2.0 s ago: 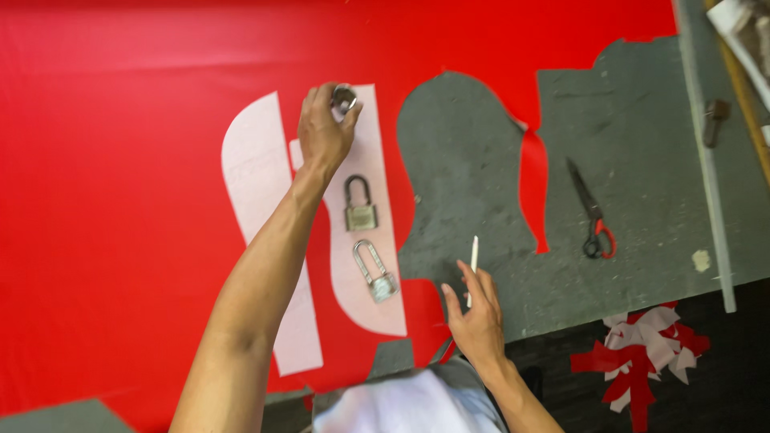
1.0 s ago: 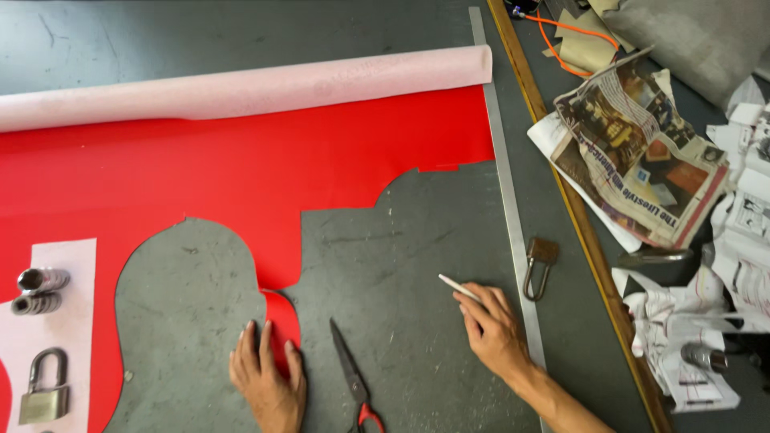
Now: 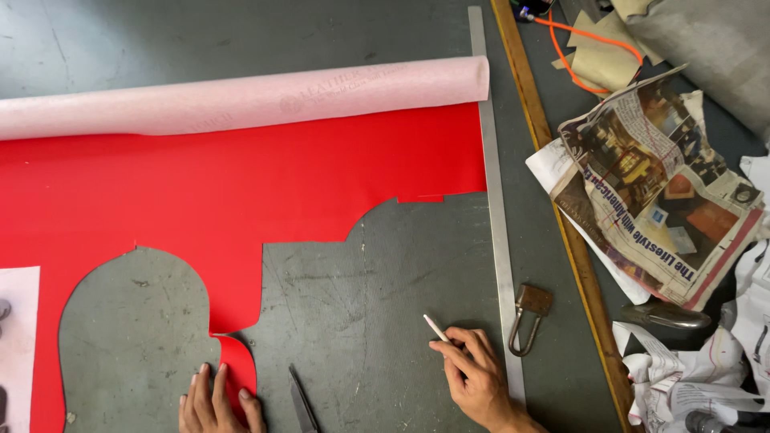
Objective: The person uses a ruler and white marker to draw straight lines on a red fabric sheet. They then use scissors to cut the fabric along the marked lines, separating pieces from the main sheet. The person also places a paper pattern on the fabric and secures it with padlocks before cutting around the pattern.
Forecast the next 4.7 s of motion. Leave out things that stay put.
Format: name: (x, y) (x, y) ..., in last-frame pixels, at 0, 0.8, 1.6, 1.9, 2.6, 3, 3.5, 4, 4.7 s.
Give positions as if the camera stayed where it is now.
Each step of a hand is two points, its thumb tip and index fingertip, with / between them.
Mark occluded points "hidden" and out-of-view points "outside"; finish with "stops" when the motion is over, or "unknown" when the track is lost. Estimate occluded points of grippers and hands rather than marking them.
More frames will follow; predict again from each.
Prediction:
black and red scissors: (304, 405) (314, 427) (366, 430) outside outside outside outside outside outside
left hand: (241, 387)/(219, 367) (246, 377)/(228, 354) outside outside outside outside outside outside outside
right hand: (443, 354)/(433, 341) outside/(313, 430) outside outside outside outside outside outside outside

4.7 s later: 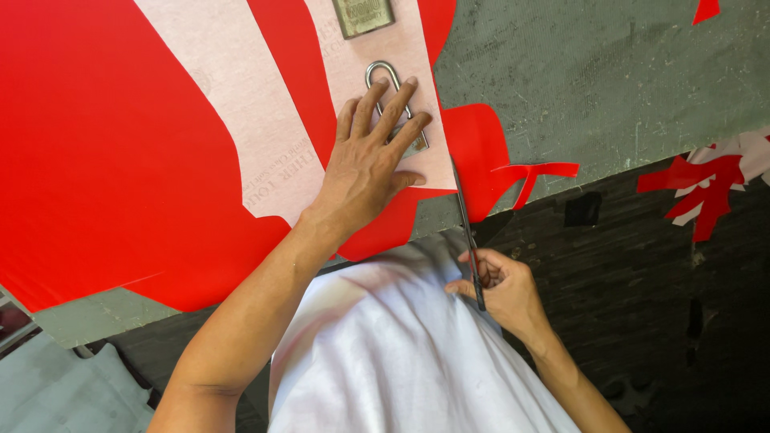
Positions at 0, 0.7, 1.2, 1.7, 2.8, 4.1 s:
black and red scissors: (468, 235) (464, 213) (461, 197) (457, 186) (451, 145) (440, 85)
left hand: (417, 183)/(427, 117) (418, 185)/(423, 120) (420, 185)/(423, 119) (422, 184)/(418, 124) (424, 186)/(415, 118) outside
right hand: (448, 288)/(460, 264) (442, 265)/(455, 244) (440, 252)/(453, 232) (434, 239)/(448, 219) (425, 199)/(440, 188) (415, 148)/(426, 131)

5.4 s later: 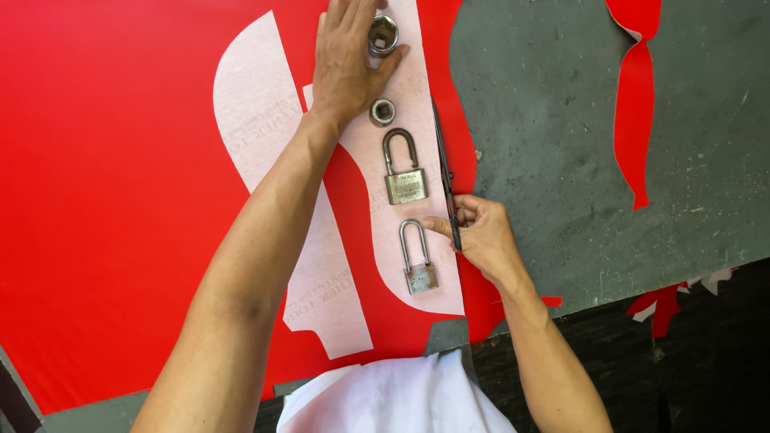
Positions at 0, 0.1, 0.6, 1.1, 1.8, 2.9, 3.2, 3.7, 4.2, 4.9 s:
black and red scissors: (446, 178) (447, 178) (443, 153) (439, 129) (431, 86) (477, 32) outside outside outside outside
large metal socket: (381, 35) (381, 35) (382, 36) (381, 36) (382, 34) (374, 39) (372, 45) (371, 50) (371, 57) (369, 60)
left hand: (414, 38)/outside (413, 38)/outside (408, 37)/outside (408, 35)/outside (408, 35)/outside (391, 65)/(379, 1) (388, 79)/(373, 18) (389, 83)/(371, 25) (390, 82)/(371, 35) (391, 82)/(371, 41)
right hand: (424, 223)/(433, 211) (423, 219)/(434, 208) (418, 195)/(428, 188) (411, 171)/(424, 161) (404, 132)/(419, 130) (492, 66)/(488, 77) (525, 7)/outside (525, 9)/outside (498, 18)/outside (462, 29)/(451, 2)

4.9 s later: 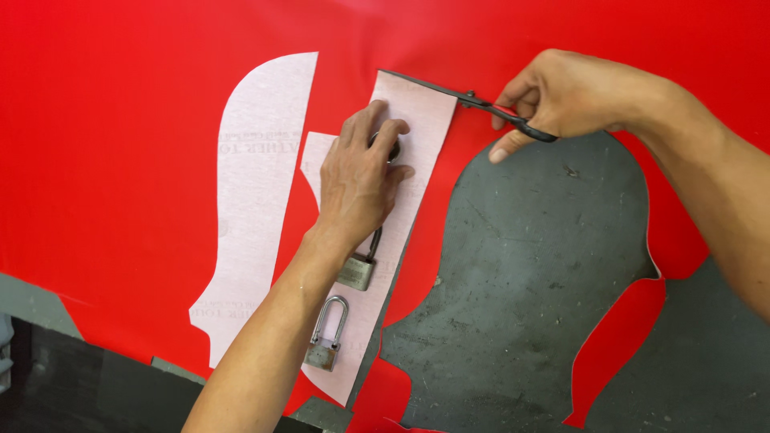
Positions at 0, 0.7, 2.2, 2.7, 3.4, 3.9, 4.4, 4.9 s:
black and red scissors: (470, 100) outside (571, 116) (557, 100) (520, 333) outside (421, 423) (423, 426)
long narrow red fabric offcut: hidden hidden (426, 249) (433, 266) outside hidden hidden hidden
left hand: (406, 172)/(402, 131) (631, 285)/(670, 238) (521, 303)/(523, 261) (447, 329)/(435, 288) outside (339, 376)/(330, 342) (339, 380)/(336, 348) (341, 380)/(340, 346)
right hand: (499, 164)/(512, 128) outside (599, 179)/(596, 146) (594, 164)/(587, 128) (552, 388)/(543, 357) outside outside outside

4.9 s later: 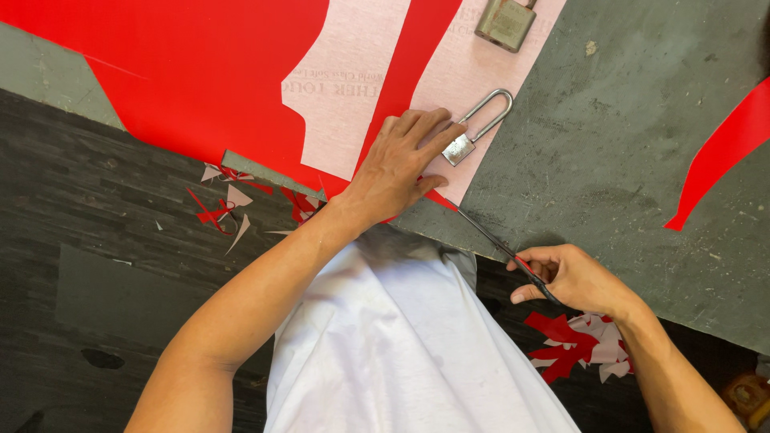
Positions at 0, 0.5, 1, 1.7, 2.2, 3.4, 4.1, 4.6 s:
black and red scissors: (503, 248) (501, 251) (487, 245) (474, 237) (469, 249) (432, 250) (411, 251) (410, 250)
left hand: (441, 185)/(464, 127) (439, 185)/(463, 129) (432, 173)/(466, 129) (423, 163)/(466, 128) (418, 158)/(467, 129) (405, 135)/(464, 124) (401, 121)/(460, 114) (391, 126)/(429, 104)
right hand: (513, 301)/(513, 275) (506, 303)/(510, 280) (490, 298)/(496, 278) (470, 292)/(480, 274) (455, 291)/(465, 272) (407, 276)/(418, 261) (381, 265)/(394, 254) (379, 260)/(394, 251)

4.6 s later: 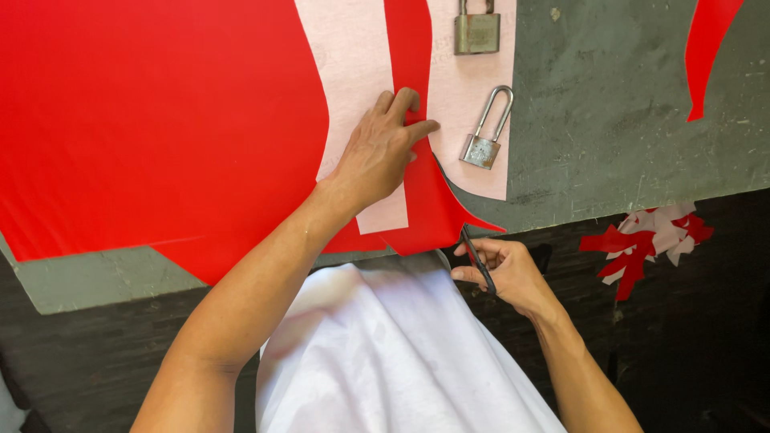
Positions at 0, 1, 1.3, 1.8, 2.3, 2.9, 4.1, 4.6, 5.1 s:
black and red scissors: (473, 250) (430, 206) (429, 196) (427, 166) (431, 146) (441, 128) (459, 64) (457, 33) (458, 15)
left hand: (407, 157)/(433, 124) (406, 169)/(434, 91) (409, 170)/(426, 90) (407, 171)/(420, 91) (410, 169)/(417, 98) (406, 165)/(417, 116) (415, 116)/(406, 108) (411, 114)/(403, 107) (404, 115)/(394, 110)
right hand: (452, 272)/(458, 258) (411, 256)/(417, 244) (406, 245)/(413, 234) (402, 211)/(405, 206) (406, 192)/(407, 187) (426, 174)/(428, 170) (470, 112)/(464, 114) (472, 83)/(466, 84) (476, 63)/(471, 61)

